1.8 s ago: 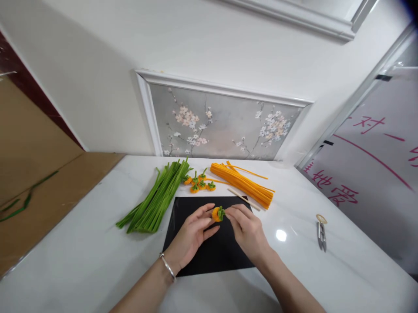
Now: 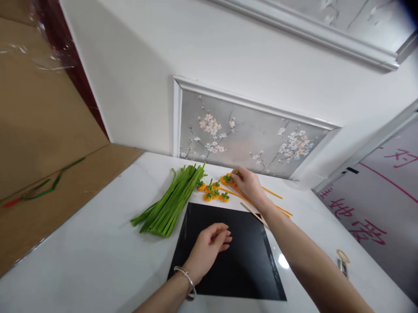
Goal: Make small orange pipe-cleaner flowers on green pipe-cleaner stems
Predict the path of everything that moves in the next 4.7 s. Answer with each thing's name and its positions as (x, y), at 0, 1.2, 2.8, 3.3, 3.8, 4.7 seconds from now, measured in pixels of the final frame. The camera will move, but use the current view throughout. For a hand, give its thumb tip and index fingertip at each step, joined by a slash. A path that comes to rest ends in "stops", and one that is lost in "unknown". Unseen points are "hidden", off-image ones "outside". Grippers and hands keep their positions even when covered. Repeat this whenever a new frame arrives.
small orange pipe-cleaner flower with green stem: (227, 180) hidden (215, 177) stops
left hand: (231, 230)/(229, 228) (232, 230)/(232, 233) (206, 197)/(208, 191) (204, 210)/(206, 204) (250, 244)/(249, 251) (253, 248)/(247, 264)
right hand: (234, 174)/(230, 176) (202, 178)/(200, 179) (238, 205)/(234, 198) unknown

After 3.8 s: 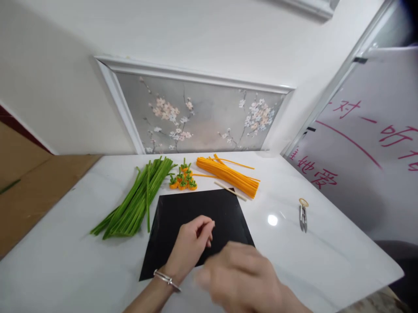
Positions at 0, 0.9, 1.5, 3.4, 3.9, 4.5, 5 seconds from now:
pair of orange pipe cleaners: hidden (223, 164) (224, 168) (223, 168) (224, 168) (226, 160) (223, 215)
left hand: (213, 223)/(215, 229) (214, 226)/(214, 241) (215, 232)/(217, 242) unknown

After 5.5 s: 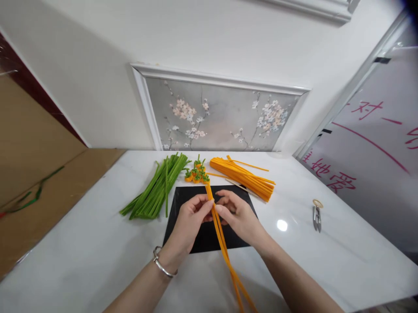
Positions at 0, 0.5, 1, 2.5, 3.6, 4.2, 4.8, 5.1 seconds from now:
pair of orange pipe cleaners: (223, 248) (243, 247) (216, 207) (217, 201) (216, 200) (217, 203) (220, 205) (219, 208)
left hand: (215, 200)/(215, 200) (214, 205)/(214, 209) (217, 210)/(219, 217) (219, 198)/(217, 208) (219, 200)/(218, 209) (220, 208)/(219, 214) (222, 202)/(217, 214) (221, 209)/(215, 214)
right hand: (216, 208)/(214, 197) (225, 208)/(216, 204) (223, 211)/(219, 212) (220, 202)/(216, 202) (227, 202)/(215, 200) (225, 207)/(214, 201) (224, 207)/(221, 208) (224, 208)/(221, 206)

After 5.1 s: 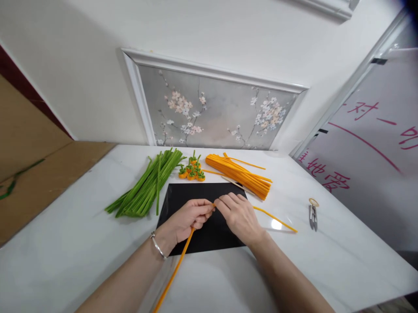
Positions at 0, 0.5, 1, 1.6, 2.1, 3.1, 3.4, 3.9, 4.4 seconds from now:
left hand: (216, 208)/(209, 212) (217, 210)/(222, 215) (217, 209)/(214, 213) (218, 211)/(220, 214) (219, 201)/(219, 214) (213, 210)/(215, 221) (216, 209)/(217, 217) (213, 208)/(219, 213) (212, 207)/(218, 210)
right hand: (219, 206)/(215, 205) (228, 207)/(223, 214) (223, 207)/(214, 204) (227, 203)/(222, 212) (225, 201)/(219, 203) (225, 208)/(222, 215) (222, 204)/(218, 206) (226, 207)/(222, 216) (222, 205)/(218, 210)

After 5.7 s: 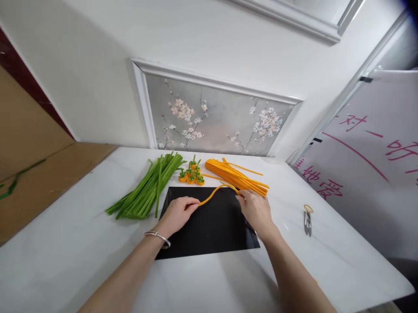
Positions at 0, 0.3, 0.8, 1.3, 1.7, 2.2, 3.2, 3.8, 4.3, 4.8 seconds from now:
pair of orange pipe cleaners: (223, 186) (243, 209) (263, 214) (268, 220) (265, 209) (277, 213) (276, 216) (273, 218) (269, 229) (271, 228)
thin wooden stick: (231, 186) (231, 186) (228, 189) (203, 202) (211, 210) (222, 217) (219, 222) (233, 208) (220, 200) (225, 206)
left hand: (197, 204)/(201, 204) (194, 207)/(196, 210) (204, 205)/(205, 206) (213, 208)/(213, 208) (212, 207)/(212, 205) (213, 211)/(217, 208) (215, 221)/(212, 231) (218, 216)/(211, 229) (209, 209)/(215, 210) (215, 208)/(212, 218)
right hand: (240, 195)/(240, 196) (250, 202)/(251, 202) (236, 189)/(235, 191) (215, 204)/(209, 206) (222, 209)/(212, 208) (230, 204)/(225, 207) (226, 214)/(217, 220) (222, 211)/(219, 217) (213, 222)/(214, 227) (217, 222)/(213, 227)

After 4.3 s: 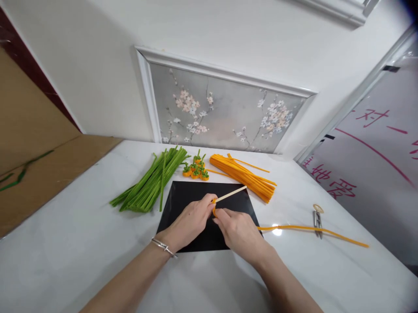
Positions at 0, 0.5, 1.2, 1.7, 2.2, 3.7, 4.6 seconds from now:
pair of orange pipe cleaners: (278, 228) (280, 226) (279, 227) (283, 227) (289, 207) (295, 209) (226, 217)
thin wooden stick: (227, 195) (231, 201) (230, 198) (220, 206) (238, 221) (240, 216) (230, 201)
left hand: (213, 204)/(219, 206) (220, 203)/(216, 214) (216, 200)/(211, 213) (217, 204)/(210, 217) (223, 216)/(216, 230) (223, 211)/(222, 212) (215, 200)/(217, 197)
right hand: (217, 218)/(218, 223) (221, 218)/(218, 223) (217, 219)/(221, 225) (228, 208)/(223, 211) (226, 203)/(226, 206) (229, 203)/(226, 209) (234, 227)/(243, 237)

